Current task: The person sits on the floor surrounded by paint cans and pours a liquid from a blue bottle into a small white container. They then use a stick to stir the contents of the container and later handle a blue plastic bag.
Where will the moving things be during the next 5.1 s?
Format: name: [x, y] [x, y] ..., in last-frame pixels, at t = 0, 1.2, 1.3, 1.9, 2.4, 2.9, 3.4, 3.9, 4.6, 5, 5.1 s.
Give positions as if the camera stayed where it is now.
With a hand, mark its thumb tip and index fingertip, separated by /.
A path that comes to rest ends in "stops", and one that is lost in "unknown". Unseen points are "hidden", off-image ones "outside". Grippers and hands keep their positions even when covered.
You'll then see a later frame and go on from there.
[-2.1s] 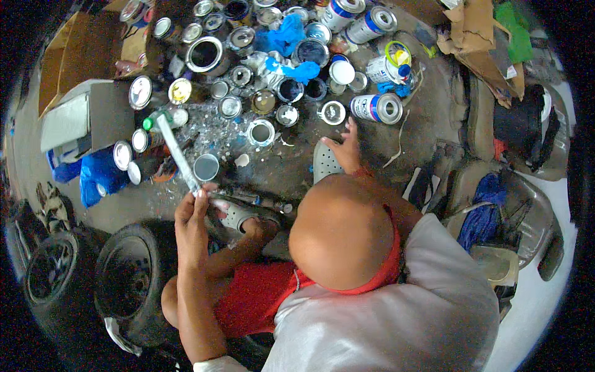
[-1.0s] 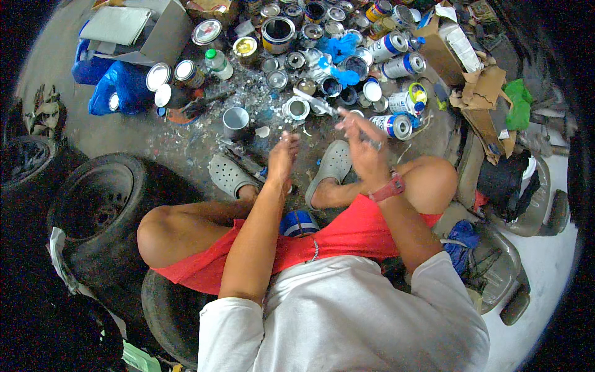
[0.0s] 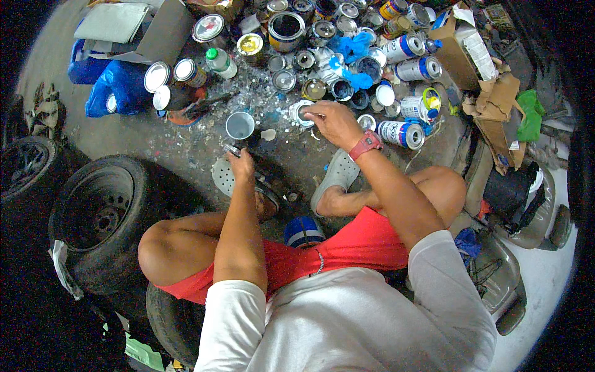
paint-coated stirring stick: [310, 115] [346, 84] [345, 77] [368, 70] [376, 75] [374, 54] hidden hidden hidden hidden hidden
blue plastic piece with white paint: [347, 74] [347, 74] [347, 74] [347, 74] [347, 74] [348, 71] [379, 55] [396, 102] [398, 126] [406, 150] [412, 153]
left hand: [245, 146]/[227, 149] [247, 140]/[230, 149] [246, 140]/[230, 149] [249, 143]/[234, 149] [243, 145]/[229, 153] [255, 138]/[235, 148] [248, 121]/[224, 121] [331, 85]/[341, 72] [316, 68]/[319, 63] [347, 120]/[348, 84] [356, 131]/[362, 99]
right hand: [307, 116]/[308, 112] [379, 111]/[370, 107] [381, 108]/[372, 104] [382, 100]/[372, 98] [367, 101]/[371, 107] [357, 72]/[358, 67] [394, 51]/[393, 42] [432, 98]/[420, 79] [443, 117]/[438, 95] [436, 138]/[443, 110] [440, 145]/[448, 117]

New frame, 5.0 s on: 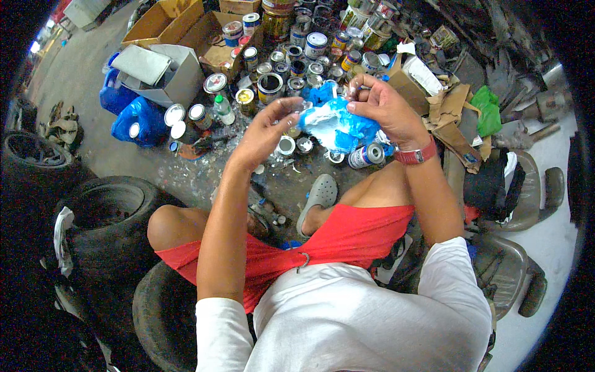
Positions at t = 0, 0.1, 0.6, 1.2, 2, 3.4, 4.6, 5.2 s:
blue plastic piece with white paint: [337, 126] [342, 127] [346, 117] [323, 109] [318, 113] [336, 138] [334, 141] [335, 143]
left hand: [299, 115]/[300, 100] [306, 123]/[311, 109] [311, 125]/[311, 115] [282, 106]/[282, 98] [279, 115]/[281, 97] [346, 191]/[365, 177] [349, 197]/[359, 179] [350, 198]/[364, 181]
right hand: [348, 108]/[348, 93] [350, 110]/[351, 95] [358, 98]/[359, 90] [350, 108]/[339, 87] [349, 118]/[335, 96] [346, 113]/[352, 103] [339, 115]/[348, 107] [339, 116]/[348, 108]

